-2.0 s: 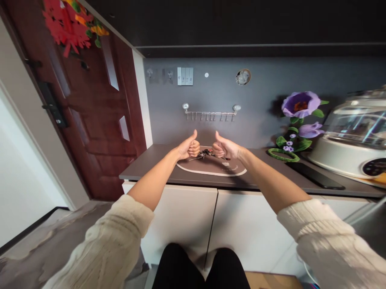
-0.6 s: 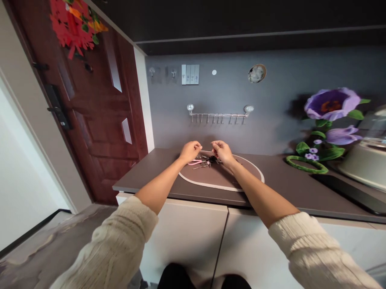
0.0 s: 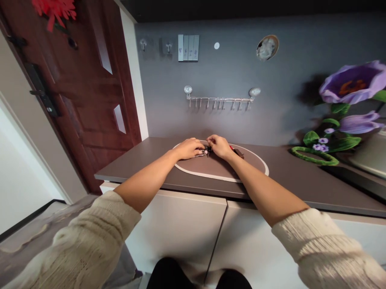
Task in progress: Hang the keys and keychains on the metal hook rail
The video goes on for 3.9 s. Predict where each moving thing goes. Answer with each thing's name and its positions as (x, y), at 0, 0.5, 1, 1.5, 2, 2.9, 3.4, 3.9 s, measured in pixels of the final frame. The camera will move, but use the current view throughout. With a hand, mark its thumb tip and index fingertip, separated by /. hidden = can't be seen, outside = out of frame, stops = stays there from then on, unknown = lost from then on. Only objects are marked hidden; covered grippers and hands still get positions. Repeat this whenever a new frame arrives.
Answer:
keys with pink loop strap: (200, 153) (198, 150) (197, 145) (197, 143) (201, 141) (197, 143) (194, 120) (185, 114)
left hand: (203, 153)/(205, 154) (201, 144)/(205, 145) (198, 135)/(201, 136) (197, 134)/(200, 131) (199, 137)/(203, 134) (198, 130)/(199, 134) (182, 127)/(183, 132) (179, 128)/(180, 133)
right hand: (209, 142)/(206, 142) (208, 141)/(205, 141) (204, 139)/(203, 139) (204, 136)/(202, 138) (207, 132)/(206, 135) (204, 132)/(205, 136) (200, 110)/(201, 113) (193, 106)/(192, 107)

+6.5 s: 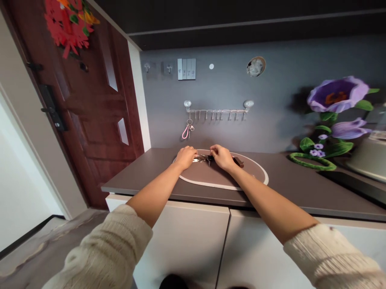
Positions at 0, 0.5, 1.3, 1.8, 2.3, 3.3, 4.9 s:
keys with brown patterned strap: (202, 158) (202, 157) (200, 156) (198, 153) (199, 150) (205, 153) (199, 129)
left hand: (197, 155)/(197, 156) (198, 158)/(197, 160) (195, 148)/(195, 149) (193, 144)/(194, 144) (192, 143)/(194, 143) (202, 147)/(202, 151) (188, 143)/(190, 146)
right hand: (212, 151)/(208, 149) (214, 152)/(209, 151) (210, 152)/(207, 151) (203, 153)/(203, 154) (204, 152)/(204, 154) (209, 144)/(207, 146) (203, 120)/(203, 122)

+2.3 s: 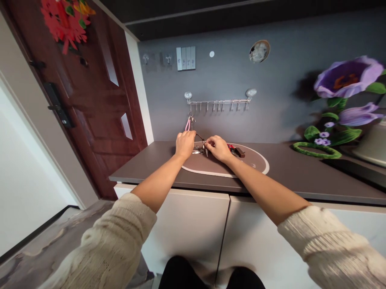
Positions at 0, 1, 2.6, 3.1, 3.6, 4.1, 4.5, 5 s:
keys with brown patterned strap: (201, 142) (207, 145) (200, 120) (195, 120) (195, 123) stops
left hand: (194, 135)/(196, 135) (204, 138)/(204, 142) (190, 135)/(192, 138) (188, 136)/(191, 138) (188, 136)/(191, 138) (187, 137)/(191, 137) (191, 137)/(194, 139) (199, 147)/(203, 147)
right hand: (206, 143)/(206, 145) (210, 135)/(208, 137) (204, 111)/(204, 113) (201, 110)/(199, 110) (201, 114)/(200, 114) unknown

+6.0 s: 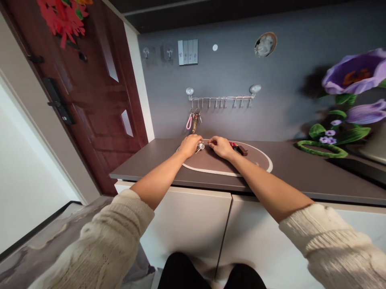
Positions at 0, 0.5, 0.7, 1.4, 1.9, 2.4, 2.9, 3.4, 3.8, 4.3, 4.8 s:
bunch of silver keys: (200, 147) (202, 145) (202, 144) (206, 141) (211, 138) (207, 117) (203, 114) (204, 117) stops
left hand: (200, 141)/(202, 142) (201, 138)/(203, 138) (201, 137)/(202, 137) (203, 136)/(205, 137) (198, 136)/(199, 139) (194, 136)/(195, 139) (193, 136)/(195, 139) (192, 136)/(194, 139) (192, 137)/(194, 139) (193, 138)/(196, 140) (200, 144)/(198, 145)
right hand: (209, 144)/(208, 144) (206, 142)/(205, 142) (206, 140)/(205, 141) (209, 136)/(209, 138) (214, 131)/(214, 133) (211, 111)/(210, 112) (205, 106)/(203, 108) (209, 111)/(206, 112) (209, 112)/(206, 112) (212, 112)/(210, 112) (216, 136)/(213, 137)

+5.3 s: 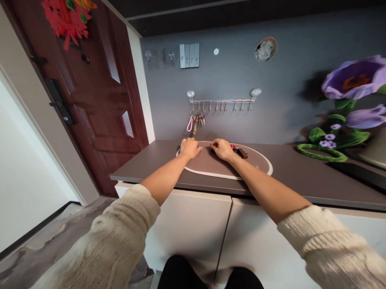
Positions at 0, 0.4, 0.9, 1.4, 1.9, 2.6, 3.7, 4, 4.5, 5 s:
small key on ring: (199, 147) (198, 146) (203, 144) (204, 144) (204, 143) (212, 136) (211, 114) (211, 115) (211, 118) (211, 119)
left hand: (202, 147)/(197, 148) (198, 146)/(198, 147) (202, 141)/(202, 143) (202, 138)/(202, 140) (202, 138)/(202, 140) (203, 139)/(202, 143) (203, 142)/(203, 146) stops
right hand: (212, 146)/(209, 147) (212, 147)/(209, 148) (210, 146)/(208, 146) (206, 142)/(205, 142) (206, 141)/(206, 142) (213, 133)/(215, 135) (212, 111)/(212, 110) (211, 110)/(212, 111) (212, 114)/(212, 114) (214, 117)/(214, 118)

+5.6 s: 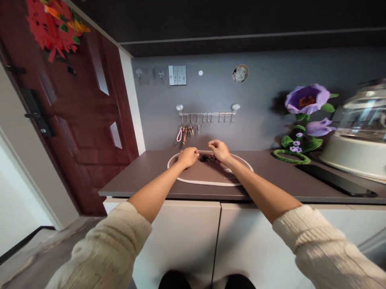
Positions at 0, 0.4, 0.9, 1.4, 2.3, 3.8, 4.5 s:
small silver keys on ring: hidden (206, 157) (203, 158) (200, 158) (202, 156) (207, 147) (205, 125)
right hand: (209, 146)/(208, 145) (210, 154)/(207, 153) (210, 154)/(206, 153) (207, 154)/(205, 154) (205, 153)/(203, 155) (208, 143)/(208, 146) (208, 121)/(205, 123)

